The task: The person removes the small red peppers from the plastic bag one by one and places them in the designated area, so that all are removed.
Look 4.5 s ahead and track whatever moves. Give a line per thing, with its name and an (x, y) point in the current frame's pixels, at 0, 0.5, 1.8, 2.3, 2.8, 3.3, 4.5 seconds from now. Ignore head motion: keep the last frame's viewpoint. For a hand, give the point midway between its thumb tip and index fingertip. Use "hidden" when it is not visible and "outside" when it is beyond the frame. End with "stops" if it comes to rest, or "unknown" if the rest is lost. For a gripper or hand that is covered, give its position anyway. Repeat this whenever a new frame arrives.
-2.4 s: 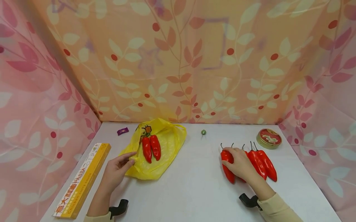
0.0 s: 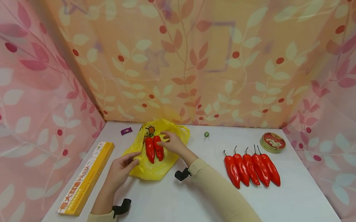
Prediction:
small red pepper: (159, 148) (159, 148) (170, 151) (178, 153) (192, 161) (204, 166) (222, 171)
right hand: (158, 138) (153, 140) (164, 147) (171, 147) (185, 149) (199, 156) (219, 159)

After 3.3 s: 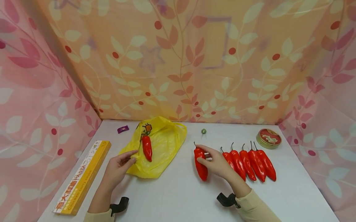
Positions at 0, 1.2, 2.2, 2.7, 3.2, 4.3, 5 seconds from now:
small red pepper: (201, 163) (219, 168) (218, 165) stops
small red pepper: (147, 148) (147, 148) (147, 148) (147, 148) (147, 148) (149, 149) (158, 151)
right hand: (197, 153) (216, 156) (210, 146) (184, 138) (157, 135) (144, 141) (153, 144)

